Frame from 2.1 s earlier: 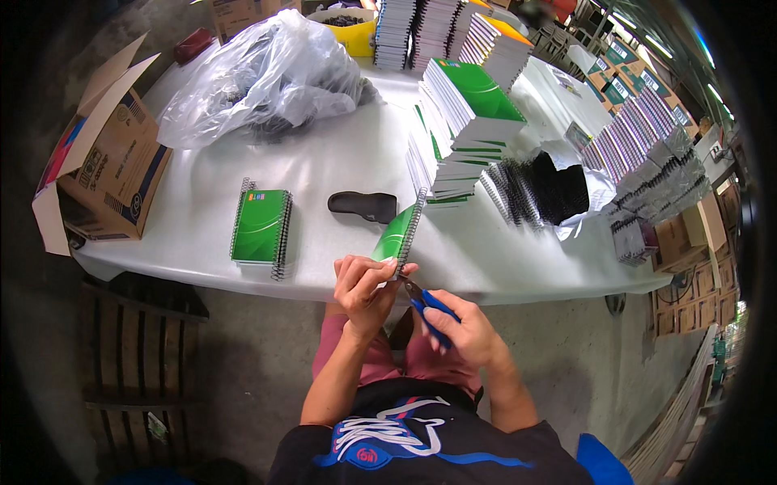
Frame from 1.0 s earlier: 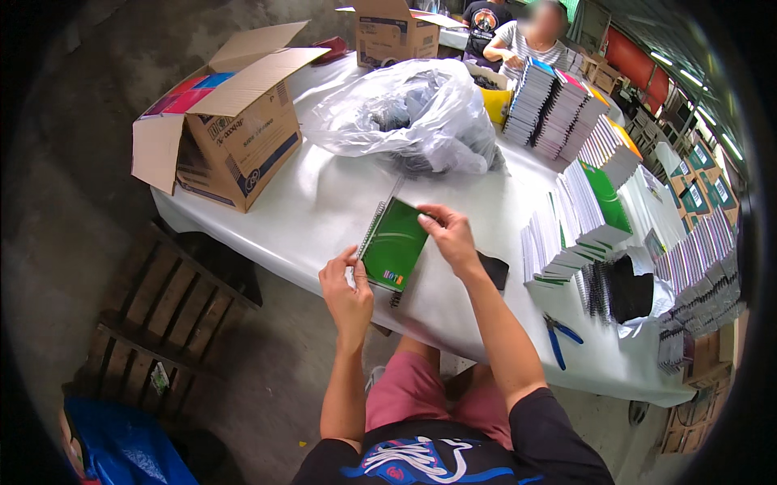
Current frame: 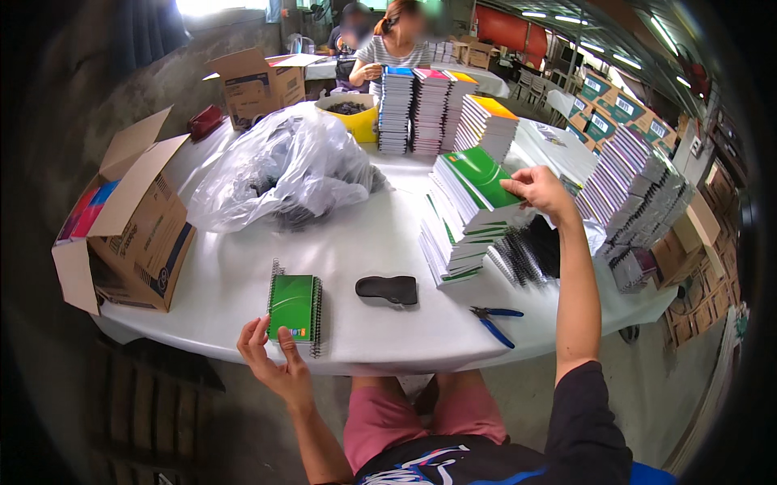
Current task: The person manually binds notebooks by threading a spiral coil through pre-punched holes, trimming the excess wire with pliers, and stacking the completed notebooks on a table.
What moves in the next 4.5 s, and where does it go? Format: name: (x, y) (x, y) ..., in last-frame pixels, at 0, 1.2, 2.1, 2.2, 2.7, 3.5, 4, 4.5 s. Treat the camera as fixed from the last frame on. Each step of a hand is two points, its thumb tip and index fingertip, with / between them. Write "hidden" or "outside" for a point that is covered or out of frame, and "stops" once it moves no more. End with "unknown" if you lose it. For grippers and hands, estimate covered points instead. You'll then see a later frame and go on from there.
black rubber pad: (387, 290) (387, 290) (387, 290) (387, 290) (387, 290) (387, 290) (383, 282) (470, 329)
green notebook: (482, 177) (426, 341) (425, 340) (424, 339) (425, 334) (423, 338) (409, 347) (423, 343)
black spiral coil: hidden hidden (475, 332) (476, 333) (472, 332) (477, 338) (463, 349) (481, 351)
left hand: (280, 329)/(265, 319) (458, 342)/(432, 334) (459, 341)/(435, 332) (459, 341)/(437, 330) (463, 335)/(438, 324) (460, 337)/(437, 331) (444, 353)/(408, 337) (448, 350)/(420, 333)
right hand: (500, 182)/(507, 190) (507, 255)/(510, 237) (474, 337)/(468, 327) (472, 339)/(466, 328) (472, 343)/(467, 333) (461, 330)/(465, 333) (404, 291)/(391, 276) (466, 330)/(462, 328)

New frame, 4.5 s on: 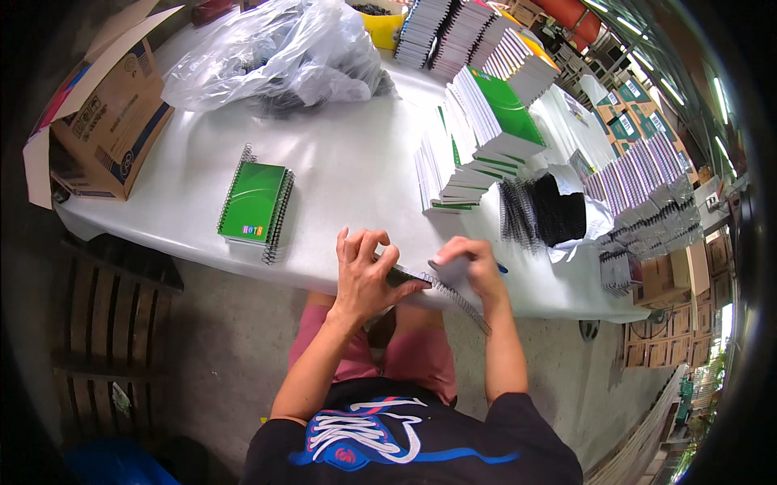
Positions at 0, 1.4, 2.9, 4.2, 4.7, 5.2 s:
blue-handled pliers: (500, 267) (500, 267) (439, 297) (484, 270) stops
black rubber pad: (452, 269) (430, 243) (404, 229) stops
green notebook: (392, 270) (404, 267) (415, 259) (318, 175) (257, 212) (272, 198)
black spiral coil: (455, 297) (421, 272) (428, 247) (303, 181) (288, 212) (306, 201)
left hand: (418, 286)/(393, 259) (416, 284)/(370, 229) (406, 266)/(384, 236) (241, 250)/(197, 221) (239, 239)/(222, 220) (239, 211)/(237, 202)
right hand: (444, 269)/(441, 265) (416, 248)/(407, 235) (429, 312)/(434, 277) (343, 142)/(346, 115) (255, 179)/(228, 157) (297, 169)/(284, 161)

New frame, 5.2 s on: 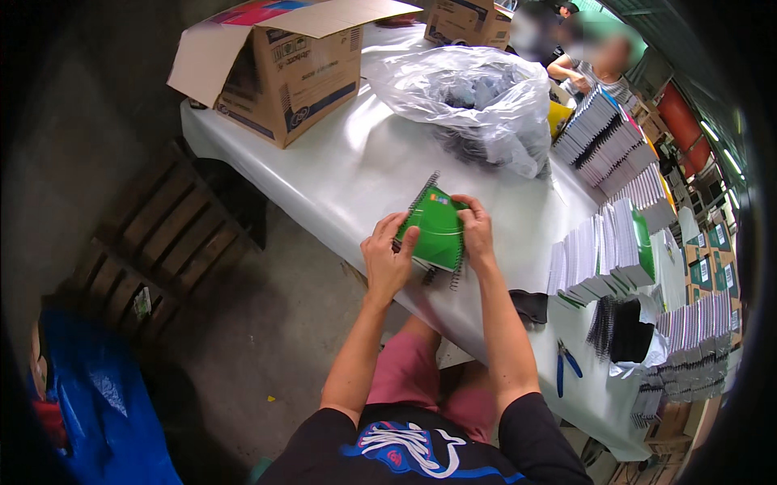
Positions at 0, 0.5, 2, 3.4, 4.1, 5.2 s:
green notebook: (643, 246) (643, 246) (509, 339) (509, 336) (508, 334) (498, 337)
black spiral coil: (463, 245) (446, 247) (460, 245) stops
black spiral coil: hidden hidden hidden (551, 362) (553, 361) (531, 380)
left hand: (415, 227)/(406, 216) (413, 218)/(403, 215) (520, 370)/(522, 342) (539, 355)/(531, 332) (534, 351)/(526, 330) (515, 359)/(512, 331)
right hand: (461, 213)/(451, 200) (463, 207)/(455, 196) (583, 327)/(602, 306) (548, 369)/(550, 357) (549, 351)/(548, 347) (526, 311)/(528, 292)

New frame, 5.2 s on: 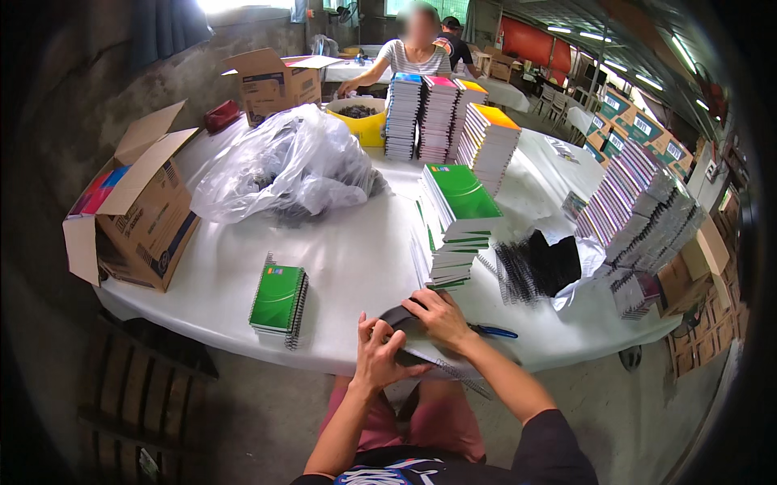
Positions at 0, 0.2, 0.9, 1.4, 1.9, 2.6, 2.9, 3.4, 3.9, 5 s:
blue-handled pliers: (489, 331) (489, 331) (489, 331) (489, 331) (489, 331) (479, 340) (448, 360) (424, 372) (487, 341) (505, 335)
black rubber pad: (407, 315) (478, 330) (466, 346) (429, 350) (415, 327) (448, 312) stops
green notebook: (403, 354) (413, 355) (417, 352) (414, 348) (420, 352) (418, 333) (410, 334) (414, 321) (387, 325) (277, 295)
black spiral coil: (454, 373) (463, 376) (459, 368) (444, 357) (430, 355) (425, 326) (422, 327) (426, 315) (385, 303) (260, 285)
left hand: (427, 365)/(401, 345) (433, 365)/(405, 344) (429, 361)/(401, 342) (433, 357)/(388, 318) (432, 363)/(384, 325) (410, 336)/(379, 311) (413, 338)/(363, 307) (408, 345)/(368, 320) (338, 324)/(311, 309) (254, 318)/(245, 308)
right hand: (419, 316)/(408, 301) (458, 337)/(453, 326) (453, 349)/(438, 341) (440, 336)/(428, 328) (423, 331)/(412, 323) (475, 357)/(490, 328) (448, 371)/(452, 346) (427, 380)/(418, 362) (485, 349)/(488, 328) (288, 271)/(289, 243)

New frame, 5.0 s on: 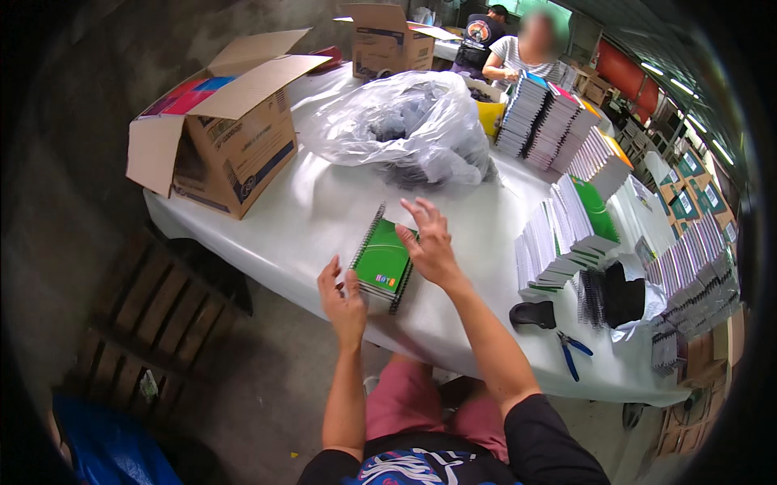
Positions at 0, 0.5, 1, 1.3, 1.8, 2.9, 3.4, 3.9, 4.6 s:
black rubber pad: (532, 315) (532, 315) (532, 315) (532, 315) (532, 315) (532, 315) (532, 315) (560, 345) (524, 350)
green notebook: (594, 209) (585, 206) (486, 346) (485, 336) (486, 334) (483, 331) (483, 336) (483, 339) (473, 333)
black spiral coil: hidden hidden hidden hidden hidden (528, 346) (524, 351) (539, 362) (526, 361)
left hand: (347, 273)/(337, 260) (396, 281)/(383, 264) (515, 352)/(515, 331) (511, 347)/(494, 335) (520, 347)/(500, 331) (515, 347)/(496, 329) (514, 352)/(493, 330) (514, 356)/(493, 332) (504, 353)/(484, 324)
right hand: (400, 232)/(407, 203) (596, 222)/(604, 208) (513, 357)/(517, 328) (572, 291)/(590, 272) (596, 272)/(594, 252) (526, 354)/(524, 340) (531, 346)/(525, 340) (538, 337)/(531, 331) (525, 340)/(519, 331)

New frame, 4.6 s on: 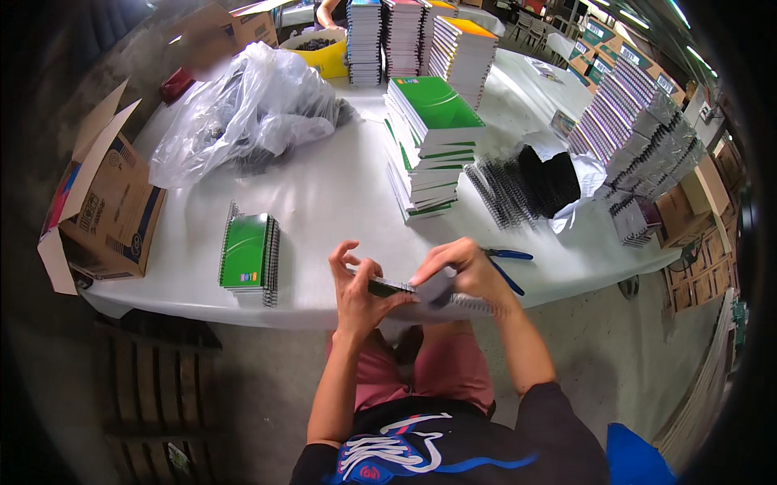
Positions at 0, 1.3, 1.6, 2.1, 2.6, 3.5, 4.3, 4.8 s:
blue-handled pliers: (503, 262) (503, 262) (497, 267) (409, 326) (395, 348) (512, 252) stops
black rubber pad: (436, 289) (417, 251) stops
green notebook: (379, 286) (388, 283) (383, 269) (382, 273) (380, 265) (305, 253) (241, 209) (261, 250)
black spiral coil: (447, 298) (396, 269) (388, 260) (391, 265) (388, 261) (293, 226) (252, 215) (283, 258)
left hand: (418, 298)/(378, 275) (369, 268)/(344, 261) (375, 271)/(317, 245) (374, 288)/(299, 270) (370, 291)/(301, 280) (268, 299)/(257, 283) (253, 287)/(225, 276) (251, 276)/(233, 261)
right hand: (434, 276)/(420, 270) (448, 269)/(442, 226) (494, 274)/(500, 249) (402, 330)/(397, 295) (416, 328)/(393, 314) (331, 201)/(341, 164) (214, 210)/(210, 209) (266, 226)/(262, 204)

